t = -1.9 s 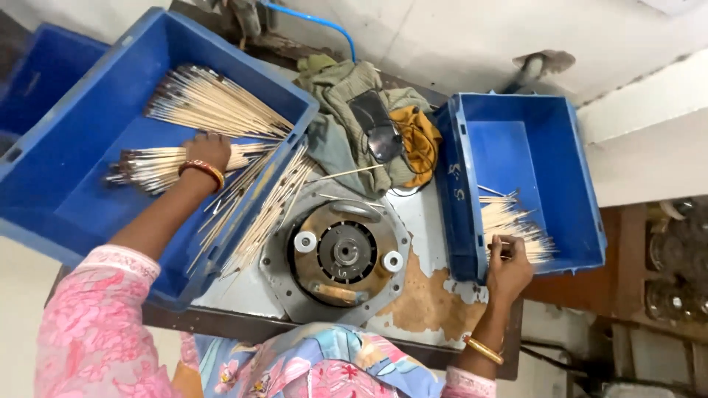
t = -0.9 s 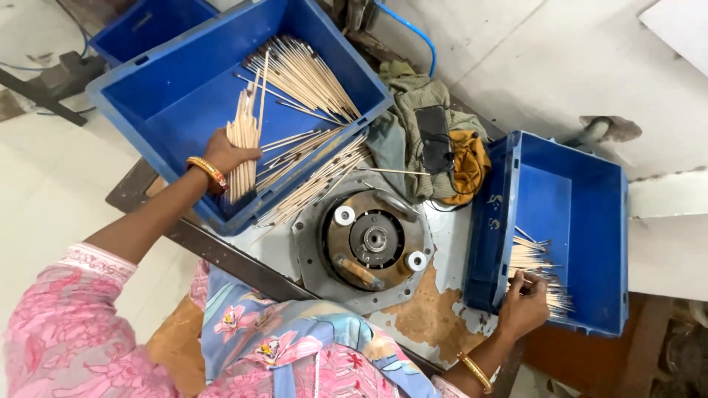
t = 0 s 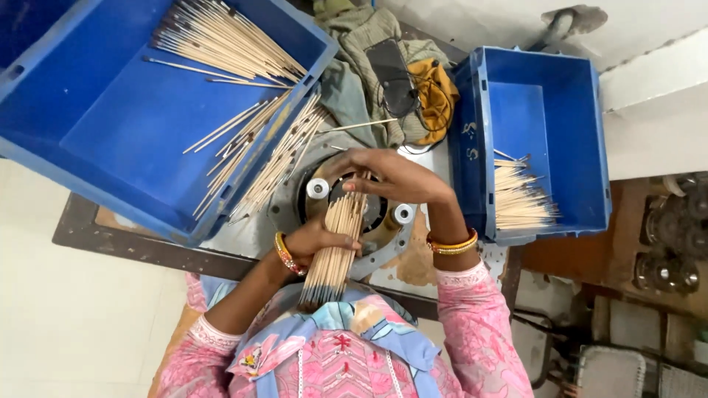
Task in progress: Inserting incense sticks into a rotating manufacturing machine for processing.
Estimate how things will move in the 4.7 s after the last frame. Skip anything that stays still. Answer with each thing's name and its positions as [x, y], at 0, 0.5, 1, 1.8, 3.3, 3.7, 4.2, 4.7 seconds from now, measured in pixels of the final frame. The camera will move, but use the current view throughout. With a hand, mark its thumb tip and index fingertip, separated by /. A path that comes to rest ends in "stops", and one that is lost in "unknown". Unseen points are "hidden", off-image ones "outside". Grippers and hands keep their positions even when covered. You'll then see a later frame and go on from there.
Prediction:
large bundle of dark-tipped wooden sticks: [336, 241] [334, 244] [305, 227] [312, 245] [317, 231] [286, 244] [304, 240] [283, 244]
small bunch of dark-tipped wooden sticks: hidden hidden hidden hidden [344, 229] [369, 196] [386, 215] [364, 196]
left hand: [354, 244]/[358, 225] [354, 244]/[360, 224] [316, 207]/[322, 196] [327, 231]/[330, 207] [324, 244]/[325, 210] [292, 222]/[297, 219] [328, 239]/[325, 213] [296, 230]/[294, 210]
right hand: [345, 187]/[334, 174] [382, 148]/[383, 147] [329, 275]/[328, 256] [317, 201]/[306, 186] [361, 227]/[360, 222] [371, 203]/[371, 190] [379, 222]/[374, 214] [360, 201]/[361, 197]

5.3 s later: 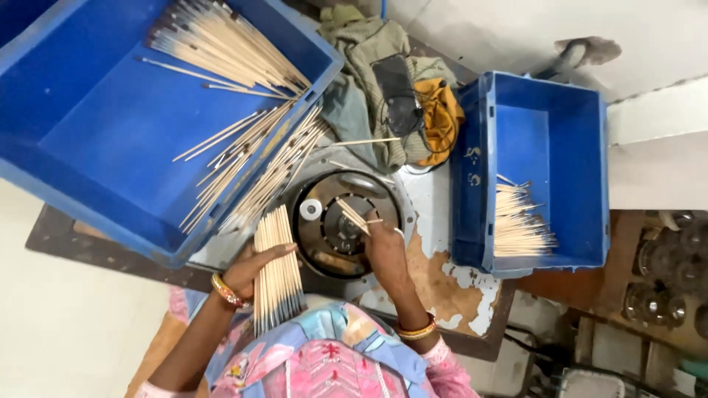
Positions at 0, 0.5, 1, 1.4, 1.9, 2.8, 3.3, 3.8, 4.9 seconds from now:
large bundle of dark-tipped wooden sticks: [277, 271] [297, 265] [278, 273] [292, 265] [289, 271] [302, 263] [285, 270] [305, 276] [288, 260]
small bunch of dark-tipped wooden sticks: [360, 221] [353, 257] [355, 225] [411, 240] [374, 230] [336, 252] [351, 224] [340, 267] [369, 218]
left hand: [290, 249]/[293, 239] [320, 270]/[324, 232] [293, 259]/[293, 243] [318, 262]/[318, 239] [307, 263]/[305, 238] [321, 265]/[322, 236] [299, 260]/[302, 247] [325, 282]/[337, 247] [310, 254]/[305, 233]
right hand: [365, 231]/[365, 212] [366, 259]/[366, 249] [358, 233]/[358, 213] [380, 247]/[376, 236] [358, 243]/[354, 229] [348, 257]/[348, 245] [365, 239]/[362, 223] [348, 275]/[346, 256] [378, 237]/[380, 232]

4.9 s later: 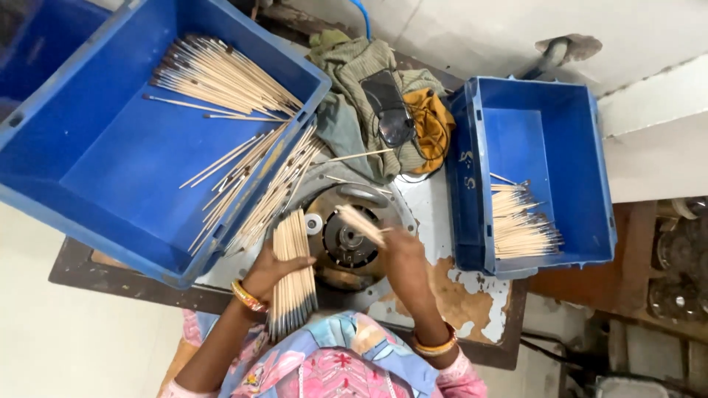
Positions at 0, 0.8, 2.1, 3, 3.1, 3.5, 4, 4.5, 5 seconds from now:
large bundle of dark-tipped wooden sticks: [292, 274] [291, 280] [298, 284] [300, 289] [304, 289] [288, 288] [300, 291] [289, 288] [296, 289]
small bunch of dark-tipped wooden sticks: [367, 229] [368, 229] [359, 246] [345, 262] [339, 275] [350, 235] [359, 266] [351, 237] [353, 235]
left hand: [312, 267]/[308, 248] [311, 271]/[308, 254] [317, 276]/[315, 257] [322, 284]/[323, 255] [326, 292]/[333, 262] [300, 271]/[300, 261] [324, 287]/[326, 258] [304, 276]/[303, 257] [309, 267]/[307, 253]
right hand: [377, 247]/[379, 241] [376, 249]/[375, 234] [353, 261]/[348, 245] [349, 273]/[348, 260] [348, 282]/[353, 269] [367, 246]/[361, 227] [359, 268]/[361, 260] [361, 248]/[355, 234] [372, 246]/[369, 229]

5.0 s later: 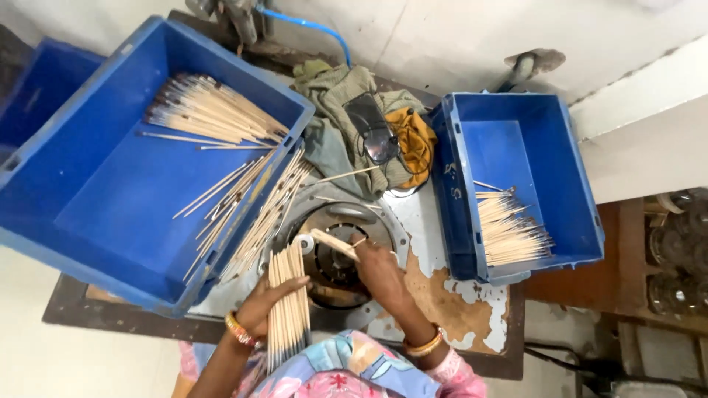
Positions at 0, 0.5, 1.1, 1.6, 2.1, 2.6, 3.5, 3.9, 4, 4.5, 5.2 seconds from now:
small bunch of dark-tipped wooden sticks: [342, 248] [319, 283] [339, 254] [342, 246] [331, 272] [341, 255] [338, 250] [332, 293] [377, 268] [342, 249] [340, 253]
left hand: [300, 283]/[298, 270] [313, 301]/[313, 269] [295, 300]/[294, 281] [306, 284]/[302, 272] [310, 295]/[308, 269] [288, 295]/[289, 284] [289, 298]/[290, 288] [317, 307]/[318, 275] [317, 300]/[313, 276] [297, 295]/[295, 278] [293, 294]/[293, 279]
right hand: [362, 258]/[357, 240] [334, 292]/[329, 269] [348, 258]/[344, 246] [360, 259]/[359, 247] [337, 285]/[334, 266] [354, 260]/[351, 245] [353, 263]/[349, 243] [337, 298]/[334, 282] [356, 282]/[352, 267] [345, 260]/[344, 244] [354, 260]/[348, 242]

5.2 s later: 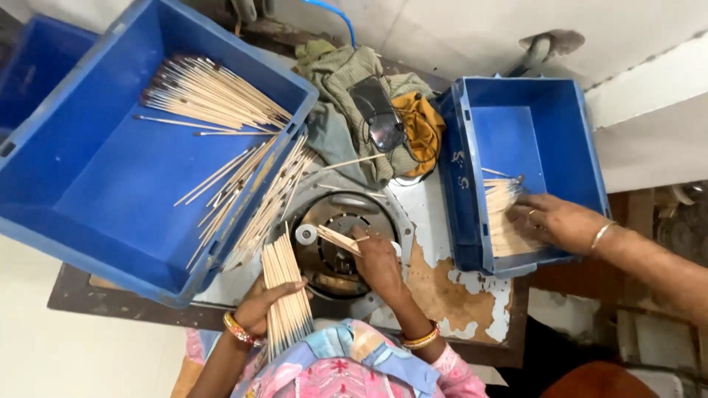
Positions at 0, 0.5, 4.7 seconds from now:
large bundle of dark-tipped wooden sticks: [287, 296] [292, 277] [287, 267]
small bunch of dark-tipped wooden sticks: [345, 243] [373, 235] [355, 266]
left hand: [297, 283]/[297, 269] [313, 279]/[308, 267] [299, 278]/[294, 259]
right hand: [359, 250]/[353, 232] [366, 260]/[363, 242] [350, 277]/[355, 262]

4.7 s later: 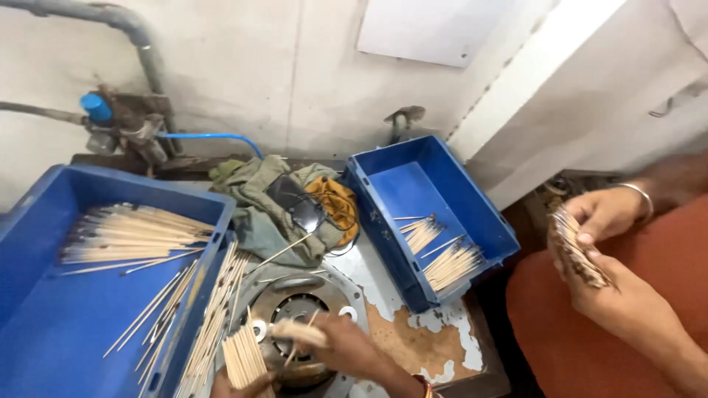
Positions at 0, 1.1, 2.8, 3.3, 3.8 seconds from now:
large bundle of dark-tipped wooden sticks: [249, 370] outside hidden hidden [226, 330]
small bunch of dark-tipped wooden sticks: [304, 334] [301, 315] [363, 293] [447, 259] [448, 251]
right hand: [304, 347]/[305, 331] [316, 320]/[307, 298] [369, 310]/[366, 296] [430, 262]/[431, 257] [420, 265]/[424, 262]

